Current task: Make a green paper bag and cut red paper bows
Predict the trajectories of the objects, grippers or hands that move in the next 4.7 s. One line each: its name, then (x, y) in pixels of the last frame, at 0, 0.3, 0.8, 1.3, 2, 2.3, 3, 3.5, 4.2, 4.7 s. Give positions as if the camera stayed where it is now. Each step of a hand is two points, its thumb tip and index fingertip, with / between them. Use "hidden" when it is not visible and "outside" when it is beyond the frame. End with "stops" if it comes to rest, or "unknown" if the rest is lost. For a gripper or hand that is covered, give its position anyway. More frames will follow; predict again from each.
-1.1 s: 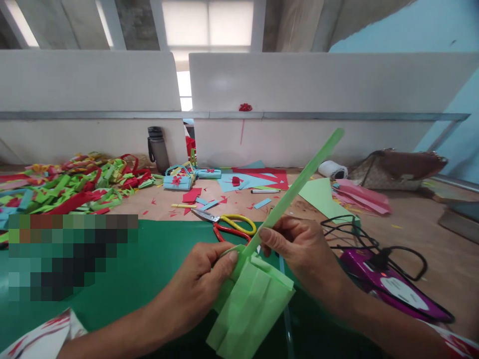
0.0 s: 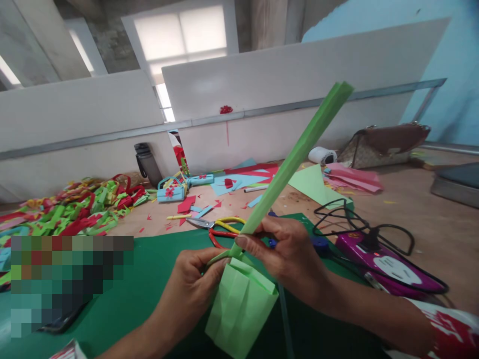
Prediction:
green paper bag: (241, 305) (242, 304) (238, 304) (242, 305) (239, 300) (238, 297) (239, 293) (241, 294) (234, 284) (236, 285)
long green paper handle strip: (294, 163) (291, 164) (287, 180) (298, 179) (297, 179) (296, 186) (253, 194) (238, 209) (223, 234) hidden
left hand: (239, 264)/(247, 270) (238, 264)/(244, 272) (230, 256)/(236, 271) (237, 256)/(246, 264) (234, 255)/(241, 265) (231, 254)/(239, 261) (236, 254)/(242, 260) (236, 256)/(241, 263) (228, 248)/(228, 254) (232, 249)/(238, 248)
right hand: (236, 237)/(244, 246) (235, 238)/(244, 248) (236, 249)/(237, 261) (242, 251)/(239, 263) (243, 252)/(236, 263) (239, 253)/(234, 258) (235, 250)/(240, 258) (235, 262)/(247, 259) (237, 252)/(233, 258) (244, 247)/(240, 264)

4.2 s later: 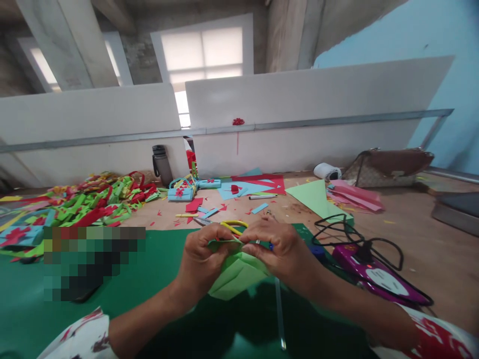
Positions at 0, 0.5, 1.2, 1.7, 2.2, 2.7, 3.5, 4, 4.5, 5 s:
green paper bag: (238, 271) (240, 272) (242, 265) (242, 264) (239, 237) (231, 230) (234, 254) (234, 263) (251, 258) (245, 267)
long green paper handle strip: (231, 229) hidden hidden hidden hidden (217, 201) (238, 210) (234, 222) (229, 236) (225, 230)
left hand: (235, 241)/(234, 246) (238, 242)/(243, 241) (241, 243)/(242, 252) (238, 242)/(243, 247) (221, 231)/(221, 216) (208, 219)/(209, 224) (218, 201)/(224, 214) (233, 217)/(236, 237) (217, 219)/(228, 236) (224, 214)/(233, 215)
right hand: (242, 245)/(238, 250) (248, 241)/(244, 255) (253, 243)/(251, 258) (252, 240)/(250, 254) (257, 218)/(258, 229) (252, 217)/(251, 221) (247, 232)/(243, 239) (245, 238)/(239, 243) (260, 225)/(256, 228) (245, 229)/(246, 234)

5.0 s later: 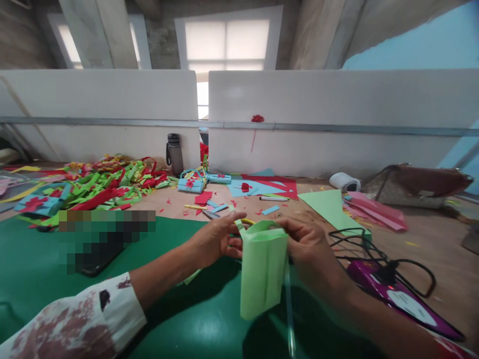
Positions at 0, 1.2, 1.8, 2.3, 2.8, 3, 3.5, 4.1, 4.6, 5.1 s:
green paper bag: (263, 269) (252, 264) (236, 246) (235, 247) (231, 250) stops
long green paper handle strip: (240, 227) (236, 208) (224, 197) (224, 200) (224, 203) stops
blue hot glue gun: (345, 265) (345, 265) (293, 246) (295, 257) (298, 277) (282, 268) (278, 266) (280, 267) (279, 269) (277, 269)
left hand: (240, 211)/(248, 214) (253, 234)/(251, 233) (234, 225)/(234, 229) (234, 227)/(237, 227) (234, 227)/(241, 229) (233, 227)/(241, 229) (235, 227)/(242, 236) stops
right hand: (266, 230)/(264, 235) (258, 235)/(250, 234) (307, 258)/(304, 249) unknown

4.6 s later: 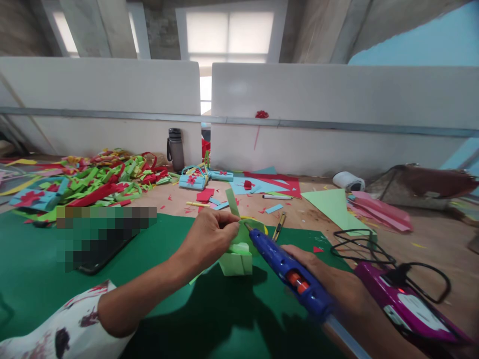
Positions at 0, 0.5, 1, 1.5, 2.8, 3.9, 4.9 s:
green paper bag: (237, 252) (237, 253) (238, 253) (242, 249) (257, 262) (259, 257) (260, 249)
long green paper handle strip: (232, 202) (233, 203) (233, 203) (233, 203) (254, 212) (262, 215) (266, 221)
blue hot glue gun: (292, 274) (290, 275) (292, 273) (321, 236) (292, 263) stops
left hand: (241, 228)/(248, 235) (243, 228)/(249, 236) (243, 226)/(249, 236) (245, 227)/(250, 235) (255, 242)/(260, 260) (255, 238)/(265, 247) (260, 239)/(272, 237)
right hand: (296, 281)/(280, 247) (294, 282)/(280, 248) (296, 281)/(281, 247) (322, 242)/(311, 212) (258, 207)/(260, 220) (266, 222)/(260, 227) (271, 227)/(268, 209)

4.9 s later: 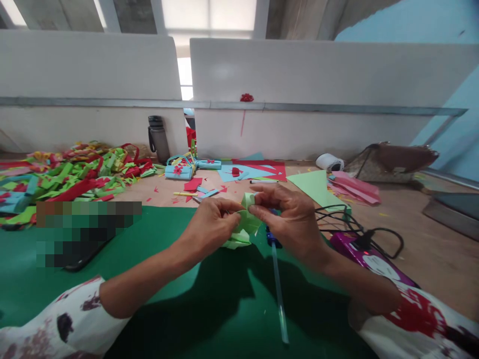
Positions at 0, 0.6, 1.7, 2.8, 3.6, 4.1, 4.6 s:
left hand: (242, 219)/(254, 217) (243, 217)/(254, 220) (239, 216)/(244, 224) (237, 215)/(246, 218) (237, 213)/(241, 215) (235, 212)/(241, 216) (238, 210)/(245, 213)
right hand: (252, 207)/(248, 189) (252, 203)/(250, 189) (250, 204)/(249, 189) (251, 212)/(250, 198) (247, 207)/(242, 212) (246, 207)/(242, 211) (248, 208)/(246, 216)

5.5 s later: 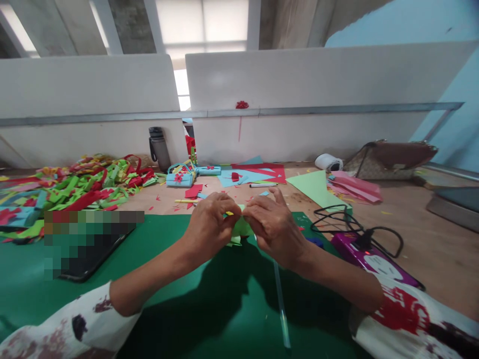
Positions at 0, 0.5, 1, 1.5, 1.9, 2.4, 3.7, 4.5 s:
green paper bag: (240, 228) (239, 229) (240, 229) (240, 228) (241, 227) (239, 230) (231, 214) (227, 221)
left hand: (235, 215)/(242, 221) (229, 218)/(245, 220) (236, 213)/(242, 221) (237, 214)/(245, 220) (239, 213)/(241, 220) (239, 212)/(239, 221) (220, 198)/(226, 204) (210, 205)/(207, 209)
right hand: (252, 216)/(245, 224) (250, 215)/(245, 222) (250, 215)/(245, 223) (248, 216)/(244, 222) (249, 213)/(246, 220) (247, 214)/(247, 223) (263, 193)/(256, 183) (248, 242)/(258, 243)

